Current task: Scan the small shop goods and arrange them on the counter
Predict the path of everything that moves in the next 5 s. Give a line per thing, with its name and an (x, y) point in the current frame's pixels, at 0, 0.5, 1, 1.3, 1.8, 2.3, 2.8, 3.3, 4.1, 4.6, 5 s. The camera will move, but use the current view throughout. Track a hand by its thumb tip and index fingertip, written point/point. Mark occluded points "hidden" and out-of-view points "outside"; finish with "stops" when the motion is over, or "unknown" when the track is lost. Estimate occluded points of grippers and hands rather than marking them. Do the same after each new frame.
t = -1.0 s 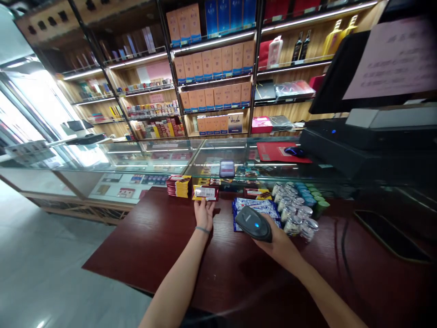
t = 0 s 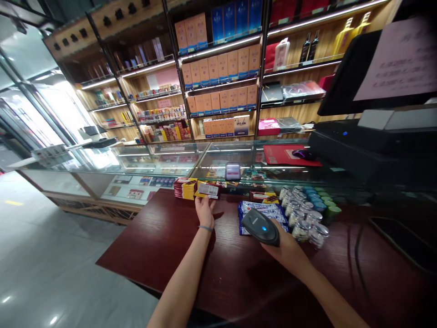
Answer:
dark gray barcode scanner: (261, 227) (263, 225) (263, 225) (263, 225) (271, 221) (316, 208) (330, 205) (333, 205) (287, 215) (257, 230) (259, 230)
red and yellow snack packet: (208, 190) (185, 172) (189, 181) stops
red and yellow snack packet: (264, 195) (264, 195) (264, 195) (264, 195) (264, 195) (264, 195) (264, 195) (267, 195) (214, 193) stops
left hand: (207, 195)/(203, 195) (181, 179)/(182, 175) (186, 186)/(191, 184) (186, 186)/(191, 181) (188, 188)/(190, 179) (234, 197)/(239, 192) (264, 200)/(270, 196) (263, 201)/(269, 200) (216, 198)/(210, 197) stops
right hand: (261, 242)/(260, 223) (263, 238)/(261, 220) (264, 238)/(261, 221) (263, 237)/(262, 221) (267, 232)/(267, 219) (301, 216)/(303, 212) (316, 212)/(316, 217) (318, 211)/(318, 216) (277, 224)/(280, 213) (260, 246)/(256, 227) (261, 245)/(259, 228)

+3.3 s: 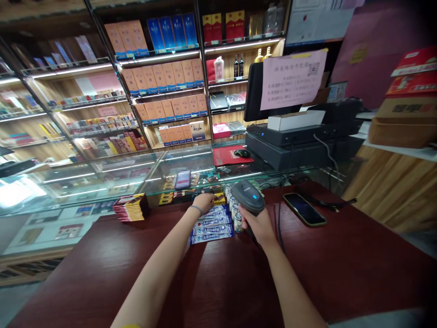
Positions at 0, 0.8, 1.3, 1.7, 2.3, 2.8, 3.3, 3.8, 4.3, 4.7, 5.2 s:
dark gray barcode scanner: (249, 196) (221, 213) (202, 234) (204, 234) (209, 224) (209, 224) (210, 224) (213, 220) (236, 201) (247, 197) (246, 198)
red and yellow snack packet: (217, 195) (164, 207) (164, 208) (163, 208) (142, 203) (131, 200) stops
left hand: (212, 203)/(218, 200) (164, 212)/(159, 212) (162, 212)/(159, 213) (161, 212)/(158, 214) (140, 209)/(136, 210) (125, 208)/(132, 201) (131, 205)/(137, 198) (136, 206)/(138, 196) (189, 204)/(193, 198) (214, 203)/(220, 198) (216, 203)/(217, 202)
right hand: (238, 205)/(242, 208) (213, 224)/(217, 213) (205, 249)/(202, 231) (205, 248)/(204, 232) (207, 237)/(208, 221) (207, 236)/(207, 219) (208, 235)/(208, 220) (209, 230)/(211, 220) (226, 212)/(231, 210) (235, 206)/(240, 210) (235, 207)/(240, 210)

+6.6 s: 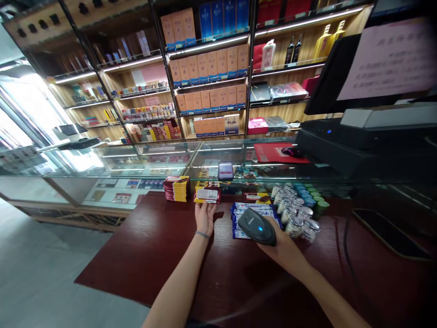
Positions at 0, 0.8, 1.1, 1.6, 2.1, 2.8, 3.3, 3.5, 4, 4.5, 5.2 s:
dark gray barcode scanner: (257, 226) (257, 229) (261, 224) (264, 222) (265, 222) (286, 211) (321, 204) (321, 203) (322, 203) (321, 203) (290, 211)
red and yellow snack packet: (208, 194) (207, 194) (197, 190) (179, 176) (180, 177) (175, 178) stops
red and yellow snack packet: (257, 196) (257, 196) (257, 196) (257, 196) (257, 196) (257, 196) (257, 196) (257, 196) (262, 196) (262, 194) (213, 195)
left hand: (207, 199)/(204, 200) (206, 199)/(202, 201) (194, 194)/(191, 195) (173, 182)/(179, 176) (179, 183)/(185, 180) (194, 184)/(196, 178) (252, 197)/(258, 195) (257, 199)/(262, 197) (259, 203)/(261, 199) (258, 200)/(260, 199) (212, 197)/(210, 199)
right hand: (258, 241)/(256, 221) (258, 243)/(255, 224) (260, 237)/(259, 220) (261, 233)/(261, 222) (262, 232)/(261, 219) (275, 221)/(277, 207) (306, 212)/(308, 216) (308, 211)/(308, 214) (307, 210)/(304, 211) (308, 210)/(306, 214) (278, 221)/(281, 214)

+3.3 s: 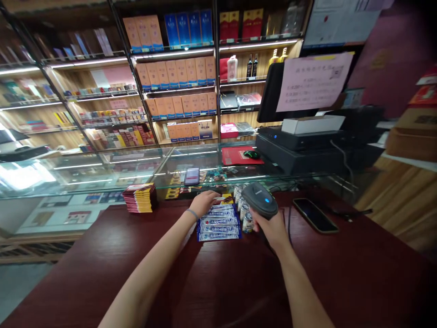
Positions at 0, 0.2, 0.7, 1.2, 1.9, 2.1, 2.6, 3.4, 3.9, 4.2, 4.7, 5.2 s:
dark gray barcode scanner: (260, 200) (260, 199) (262, 199) (261, 198) (238, 209) (218, 224) (215, 232) (221, 223) (223, 221) (223, 221) (224, 220) (234, 211)
red and yellow snack packet: (225, 197) (225, 197) (227, 197) (226, 195) (178, 201) (171, 202) (171, 202) (143, 182) (142, 186) (142, 185) (142, 184) (137, 186)
left hand: (216, 200)/(221, 196) (221, 201)/(225, 198) (224, 204)/(226, 200) (221, 201)/(224, 200) (175, 204)/(175, 207) (170, 206)/(168, 207) (169, 206)/(168, 207) (141, 192)/(141, 185) (134, 194)/(143, 187) (137, 193)/(146, 185) (139, 193)/(146, 187) (162, 198)/(162, 188)
right hand: (248, 208)/(253, 211) (250, 207)/(253, 210) (250, 207)/(251, 208) (250, 207)/(252, 210) (228, 219)/(233, 213) (215, 236)/(217, 221) (214, 246)/(213, 231) (216, 232)/(219, 220) (217, 229)/(219, 216) unknown

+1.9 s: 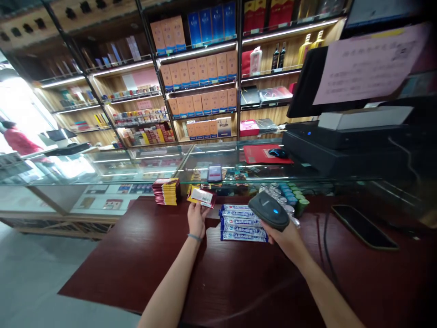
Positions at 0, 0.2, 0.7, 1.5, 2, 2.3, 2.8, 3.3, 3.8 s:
dark gray barcode scanner: (269, 210) (246, 223) (241, 231) (249, 222) (251, 220) (251, 220) (252, 220) (263, 211) (285, 202)
red and yellow snack packet: (201, 197) (195, 197) (195, 197) (171, 176) (169, 180) (169, 179) (169, 178) (165, 180) (165, 180)
left hand: (199, 199)/(199, 202) (195, 201)/(193, 202) (194, 200)/(193, 201) (170, 185)/(169, 179) (162, 186)/(170, 181) (164, 186)/(172, 179) (166, 187)/(172, 181) (187, 192)/(187, 182) (244, 223)/(245, 213)
right hand: (258, 219)/(262, 213) (243, 235)/(244, 220) (240, 245)/(238, 230) (244, 231)/(246, 219) (246, 228)/(247, 215) unknown

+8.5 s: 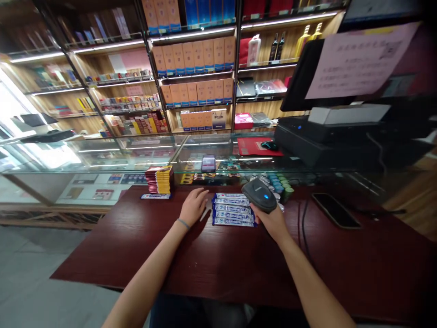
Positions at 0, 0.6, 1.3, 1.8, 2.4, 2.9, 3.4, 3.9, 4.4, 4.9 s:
dark gray barcode scanner: (259, 195) (266, 191) (259, 196) (236, 211) (237, 210) (242, 206) (242, 206) (242, 206) (242, 206) (251, 199)
blue and white stick packet: (231, 197) (240, 196) (202, 197) (197, 196) (196, 196) (169, 184) (155, 197) (157, 198) (156, 198) (150, 199)
left hand: (206, 199)/(209, 191) (236, 206)/(240, 203) (199, 192)/(203, 193) (203, 198)/(201, 195) (201, 196)/(199, 193) (173, 188)/(171, 185) (148, 198)/(154, 195) (152, 200)/(157, 198) (157, 199)/(158, 197) (167, 195)/(168, 190)
right hand: (249, 203)/(255, 208) (256, 199)/(260, 208) (248, 203)/(252, 206) (236, 222)/(235, 207) (237, 222)/(236, 207) (238, 215)/(239, 203) (237, 216)/(239, 203) (237, 216)/(239, 205) (237, 214)/(240, 206) (243, 208)/(245, 199)

